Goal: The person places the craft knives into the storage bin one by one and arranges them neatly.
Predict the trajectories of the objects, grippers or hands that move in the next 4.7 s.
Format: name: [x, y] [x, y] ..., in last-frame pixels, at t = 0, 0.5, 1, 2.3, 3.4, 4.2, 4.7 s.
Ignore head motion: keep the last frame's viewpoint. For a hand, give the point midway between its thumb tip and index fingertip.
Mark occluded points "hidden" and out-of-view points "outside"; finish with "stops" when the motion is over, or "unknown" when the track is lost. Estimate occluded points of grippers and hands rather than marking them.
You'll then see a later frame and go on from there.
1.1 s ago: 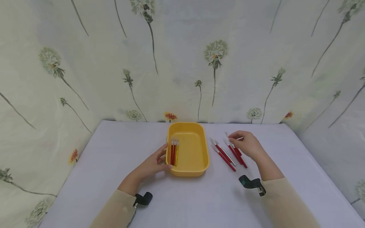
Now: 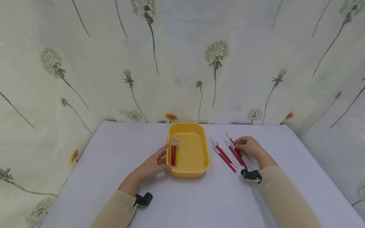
red craft knife: [234, 145] [235, 145] [236, 145] [233, 143] [199, 144] [184, 146] [183, 149]
right hand: [239, 144] [239, 145] [240, 145] [237, 141] [205, 143] [190, 145] [189, 147]

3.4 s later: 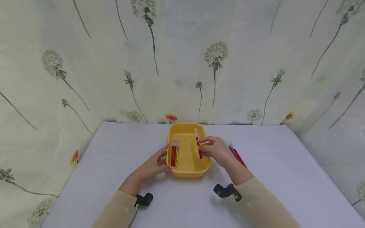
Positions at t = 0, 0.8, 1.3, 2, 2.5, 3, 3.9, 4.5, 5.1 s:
red craft knife: [198, 144] [184, 146] [183, 149] [181, 153] stops
right hand: [204, 143] [190, 145] [189, 147] [187, 150] [188, 151] [188, 148] [203, 139] [225, 141] [239, 146]

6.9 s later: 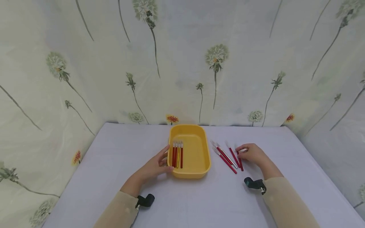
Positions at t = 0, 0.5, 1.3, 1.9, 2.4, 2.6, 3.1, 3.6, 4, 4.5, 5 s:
red craft knife: [240, 158] [240, 157] [241, 153] [229, 146] [213, 147] [206, 147] [192, 147] [186, 151] [186, 155] stops
right hand: [242, 152] [242, 152] [244, 145] [233, 139] [217, 139] [211, 139] [198, 142] [191, 146] [191, 149] stops

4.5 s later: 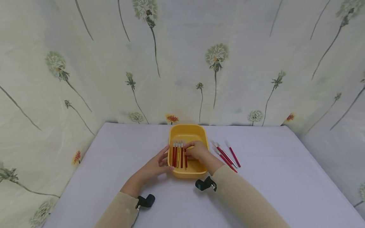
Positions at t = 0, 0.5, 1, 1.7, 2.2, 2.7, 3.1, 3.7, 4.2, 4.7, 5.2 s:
right hand: [191, 149] [192, 150] [192, 145] [208, 139] [225, 141] [234, 145] [236, 147] [236, 150] [235, 151] [237, 150] [239, 149]

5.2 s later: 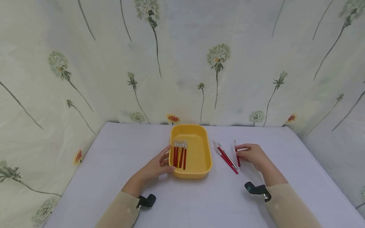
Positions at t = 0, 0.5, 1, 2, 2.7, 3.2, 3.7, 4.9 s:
red craft knife: [237, 154] [234, 150] [222, 148] [193, 147] [188, 150] [189, 153] stops
right hand: [240, 149] [237, 145] [226, 142] [198, 143] [194, 146] [194, 149] [194, 150] [216, 139]

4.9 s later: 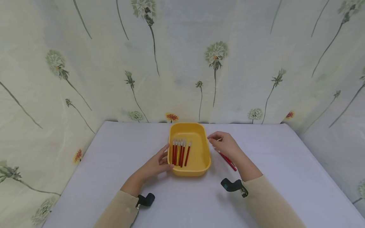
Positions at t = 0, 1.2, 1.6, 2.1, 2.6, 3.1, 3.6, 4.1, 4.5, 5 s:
silver craft knife: hidden [227, 155] [228, 154] [229, 154] [231, 154] [228, 149] [215, 146] [200, 145] [191, 148] [185, 153]
right hand: [214, 138] [229, 149] [229, 150] [231, 149] [234, 150] [232, 142] [220, 140] [205, 140] [196, 142] [192, 147]

